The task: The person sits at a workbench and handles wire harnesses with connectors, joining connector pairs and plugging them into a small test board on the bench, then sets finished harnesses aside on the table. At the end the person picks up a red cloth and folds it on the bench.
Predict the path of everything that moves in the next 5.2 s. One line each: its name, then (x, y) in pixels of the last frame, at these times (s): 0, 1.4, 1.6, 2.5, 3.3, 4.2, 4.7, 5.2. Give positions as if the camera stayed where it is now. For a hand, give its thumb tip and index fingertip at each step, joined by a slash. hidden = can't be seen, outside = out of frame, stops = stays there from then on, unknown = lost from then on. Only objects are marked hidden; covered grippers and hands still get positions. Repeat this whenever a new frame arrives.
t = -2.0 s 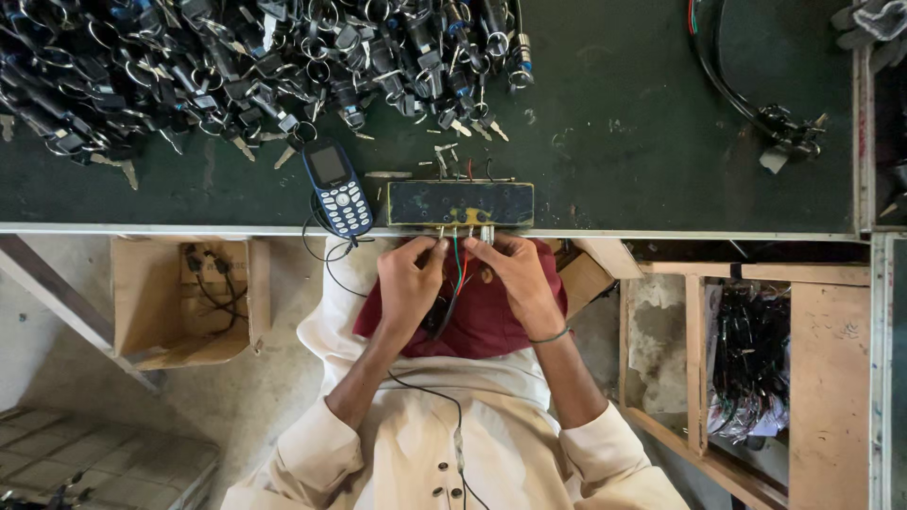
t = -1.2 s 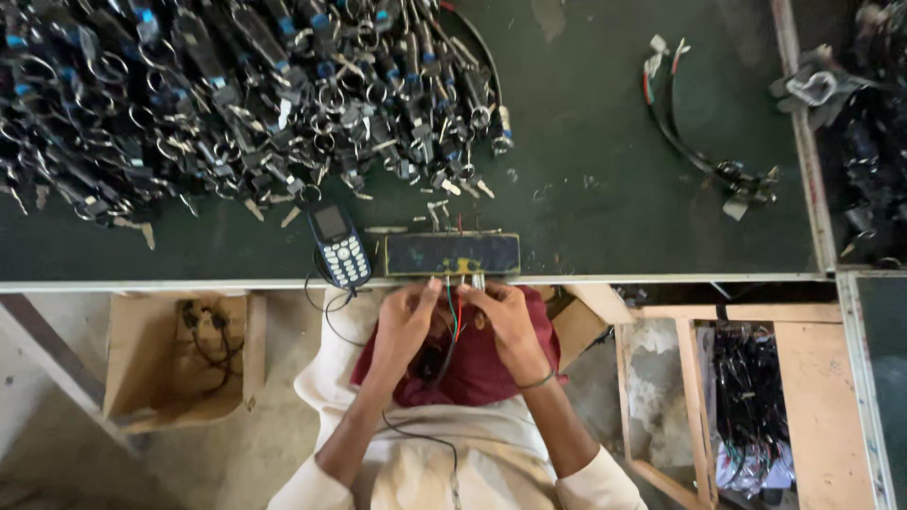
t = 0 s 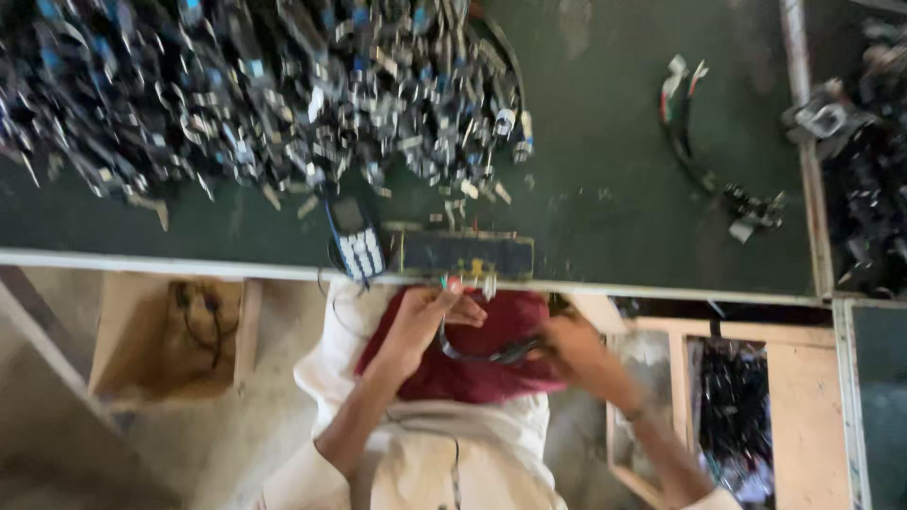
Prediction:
black ignition switch wire harness with keys: (482, 356) (495, 350) (502, 351) (484, 356) (526, 452) hidden hidden hidden
black ignition switch wire harness with keys: (700, 176) (700, 176) (700, 176) (700, 176) (700, 176) (706, 168) (864, 137) (519, 274)
left hand: (455, 284)/(473, 303) (546, 365)/(547, 343) (543, 367)/(544, 339) (522, 368)/(525, 349) (514, 456)/(543, 446) (323, 91)/(370, 44) outside (506, 283)/(511, 233)
right hand: (531, 354)/(533, 335) (862, 346)/(828, 340) (604, 324)/(599, 308) (588, 331)/(581, 319) (636, 338)/(610, 302) (719, 155)/(721, 137) (855, 140)/(855, 134) (516, 322)/(500, 297)

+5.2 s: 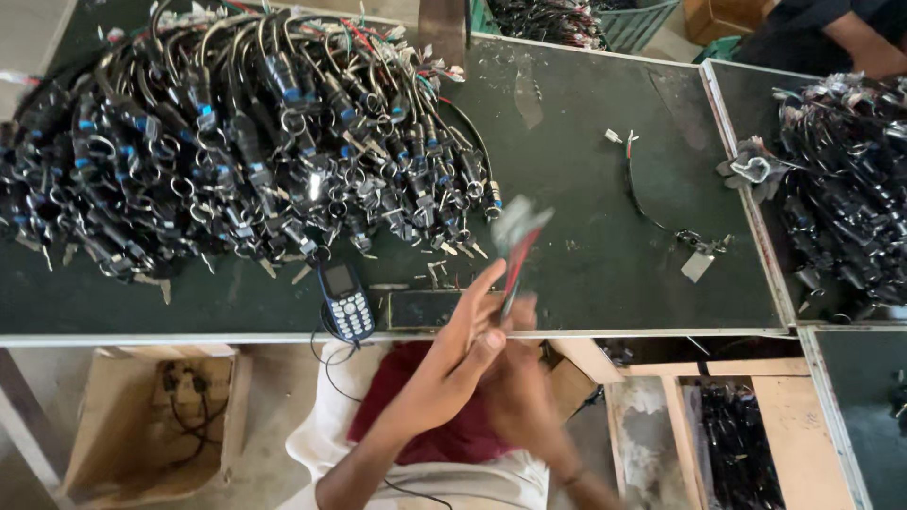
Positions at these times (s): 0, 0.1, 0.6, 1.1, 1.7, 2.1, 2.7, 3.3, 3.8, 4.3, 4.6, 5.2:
black ignition switch wire harness with keys: (500, 323) (469, 369) (468, 408) (458, 400) (460, 424) (461, 424) (457, 429) (463, 414) (467, 409) (469, 419) (461, 412) (455, 411)
left hand: (486, 331)/(488, 284) (484, 335)/(491, 314) (481, 416)/(476, 371) (465, 392)/(475, 393) (467, 406)/(472, 422) (467, 406)/(473, 423) (472, 410)/(477, 429) (462, 353)/(469, 369) (453, 356)/(465, 377) (468, 378)/(476, 386) (458, 356)/(463, 372) (458, 345)/(460, 355)
right hand: (502, 371)/(485, 348) (454, 406)/(444, 381) (484, 361)/(474, 366) (479, 374)/(470, 362) (467, 390)/(471, 400) (481, 376)/(474, 382) (456, 389)/(457, 399) (509, 365)/(498, 367) (507, 357)/(495, 356) (474, 360)/(467, 362) (488, 357)/(475, 354) (483, 351)/(477, 369)

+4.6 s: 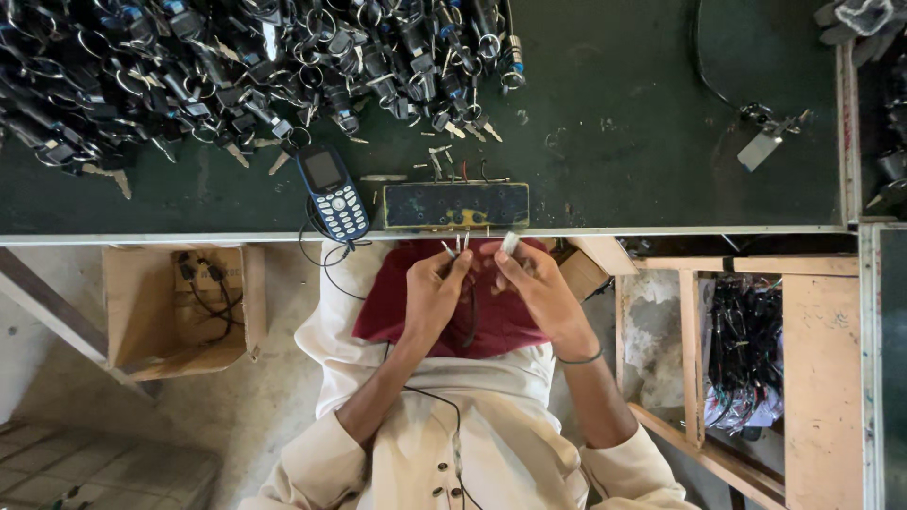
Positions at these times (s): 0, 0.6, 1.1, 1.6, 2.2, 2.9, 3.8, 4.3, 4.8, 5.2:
black ignition switch wire harness with keys: (469, 312) (463, 311) (459, 310) (464, 310) (467, 312) (458, 313) (468, 291) (463, 292) (461, 316) (472, 323)
left hand: (467, 254)/(472, 269) (467, 242)/(469, 252) (464, 239)/(466, 250) (453, 246)/(445, 268) (458, 245)/(454, 259) (442, 247)/(436, 275) (469, 260)/(482, 278) (461, 239)/(477, 250) (452, 235)/(471, 248) (433, 259)/(431, 259)
right hand: (500, 255)/(485, 252) (494, 250)/(487, 267) (487, 240)/(480, 253) (473, 242)/(468, 245) (476, 241)/(471, 248) (471, 240)/(471, 249) (489, 250)/(487, 257) (453, 310)/(452, 303) (494, 322)/(503, 294) (540, 332)/(523, 316)

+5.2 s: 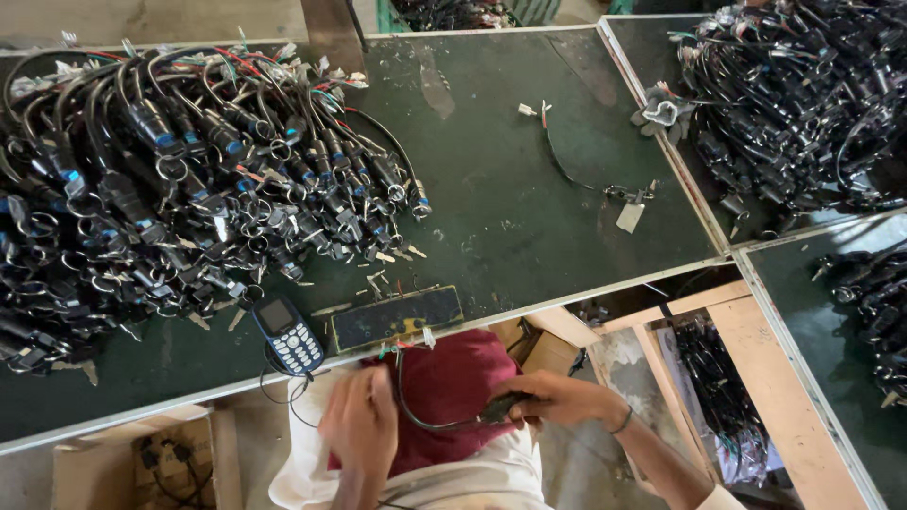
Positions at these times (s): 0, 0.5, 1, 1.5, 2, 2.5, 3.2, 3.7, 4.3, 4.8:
black ignition switch wire harness with keys: (446, 426) (439, 419) (432, 414) (448, 409) (439, 406) (427, 404) (424, 403) (536, 471) hidden hidden
left hand: (393, 371)/(392, 372) (479, 423)/(472, 394) (474, 424)/(476, 390) (505, 411)/(498, 392) (493, 399)/(487, 375) (475, 399)/(472, 362) (470, 402)/(466, 376) (507, 478)/(529, 444) (74, 234)/(27, 156) (425, 417)/(439, 403)
right hand: (511, 417)/(492, 406) (494, 408)/(498, 400) (496, 409)/(511, 415) (533, 398)/(530, 386) (620, 284)/(571, 281) (486, 358)/(475, 339) (483, 366)/(470, 344) (628, 297)/(617, 274) (603, 291)/(589, 279) (564, 180)/(567, 176)

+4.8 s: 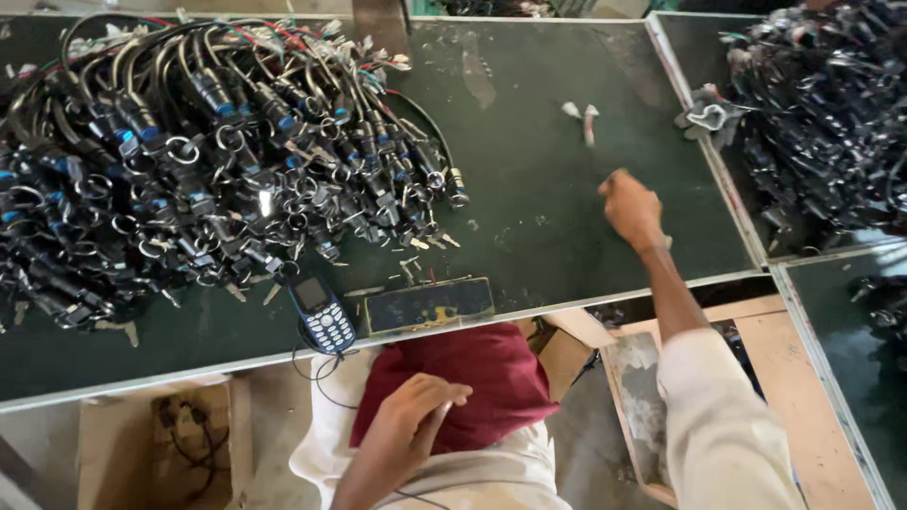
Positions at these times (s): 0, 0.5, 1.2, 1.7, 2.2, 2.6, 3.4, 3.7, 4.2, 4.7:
black ignition switch wire harness with keys: (612, 195) (464, 374) (446, 396) (434, 392) (427, 396) (444, 396) stops
left hand: (449, 406)/(464, 393) (469, 326)/(487, 320) (452, 394)/(462, 381) (439, 383)/(453, 390) (430, 379)/(440, 388) (452, 393)/(461, 396) (455, 392)/(458, 392) (452, 393)/(461, 401) (456, 397)/(463, 406) (452, 400)/(458, 411)
right hand: (601, 179)/(603, 175) (464, 391)/(458, 373) (696, 214)/(726, 207) (481, 361)/(466, 360) (482, 363)/(475, 372) (464, 364)/(449, 368) (465, 369)/(464, 381) (459, 380)/(457, 385) (452, 378)/(452, 386) (458, 381)/(459, 391)

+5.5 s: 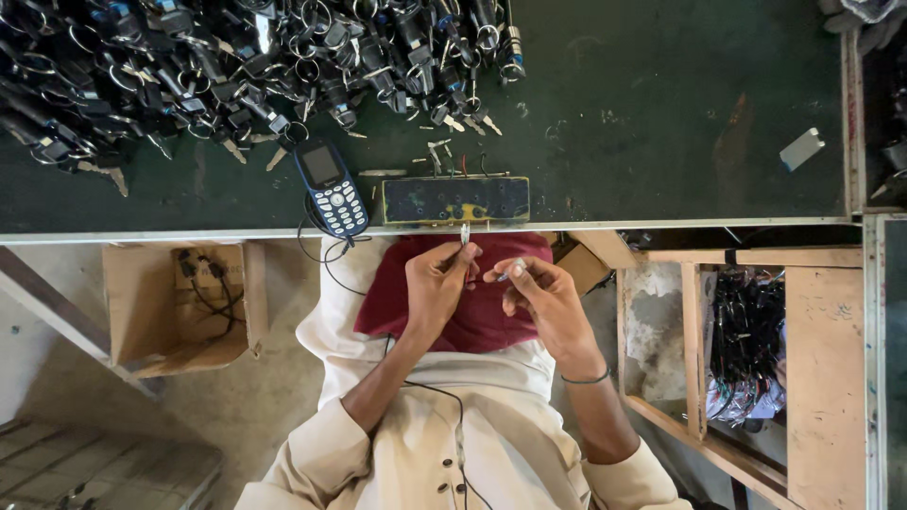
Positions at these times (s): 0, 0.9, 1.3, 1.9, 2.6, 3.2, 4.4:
black ignition switch wire harness with keys: (461, 275) (462, 270) (463, 272) (461, 272) (454, 291) (449, 294) (444, 294)
left hand: (471, 247)/(478, 254) (466, 237)/(472, 242) (469, 238)/(474, 249) (464, 237)/(463, 245) (454, 245)/(446, 260) (451, 240)/(447, 253) (438, 238)/(431, 255)
right hand: (516, 268)/(499, 272) (484, 237)/(476, 254) (485, 240)/(477, 254) (487, 233)/(479, 248) (477, 240)/(471, 244) stops

